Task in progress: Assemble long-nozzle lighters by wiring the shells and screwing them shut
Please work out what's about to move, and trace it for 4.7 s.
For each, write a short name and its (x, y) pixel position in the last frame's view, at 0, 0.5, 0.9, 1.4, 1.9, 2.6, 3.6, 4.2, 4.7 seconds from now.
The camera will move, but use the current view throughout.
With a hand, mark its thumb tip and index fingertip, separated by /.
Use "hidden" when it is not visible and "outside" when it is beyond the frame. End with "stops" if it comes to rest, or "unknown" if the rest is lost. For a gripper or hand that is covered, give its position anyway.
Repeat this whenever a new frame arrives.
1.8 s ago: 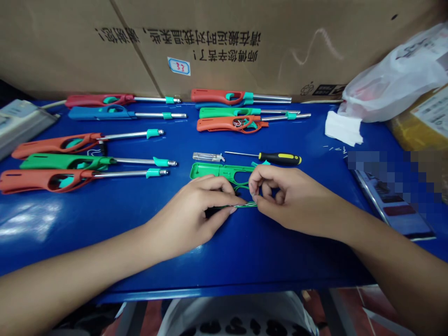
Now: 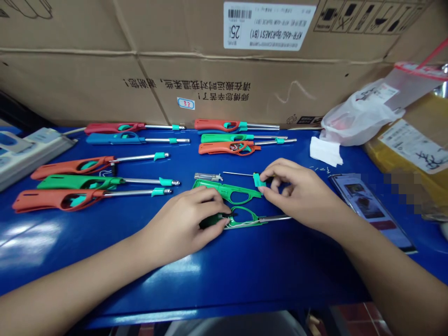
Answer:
open green lighter shell with wiring and metal nozzle: (239, 218) (236, 223) (233, 224) (232, 224) (232, 222) (232, 222) (231, 225) stops
small teal plastic trigger: (259, 180) (251, 196) (237, 203) (239, 214) (242, 218) (242, 216) (238, 217) (236, 217) (240, 222)
left hand: (228, 219)/(234, 216) (232, 209)/(237, 212) (238, 207)/(234, 217) (229, 217)/(229, 215) (227, 221)/(227, 215) (224, 219)/(232, 216) (224, 221)/(233, 219) (225, 220)/(233, 217) (221, 221)/(241, 221)
right hand: (261, 190)/(261, 187) (246, 204)/(245, 197) (246, 215)/(230, 213) (244, 220)/(234, 213) (252, 216)/(249, 222) (253, 216)/(261, 226) (256, 219)/(256, 230) (250, 220)/(249, 228) (252, 219)/(250, 231)

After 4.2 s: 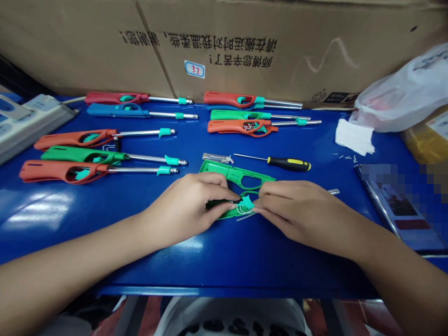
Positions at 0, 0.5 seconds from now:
left hand: (235, 204)/(244, 202) (231, 206)/(252, 207)

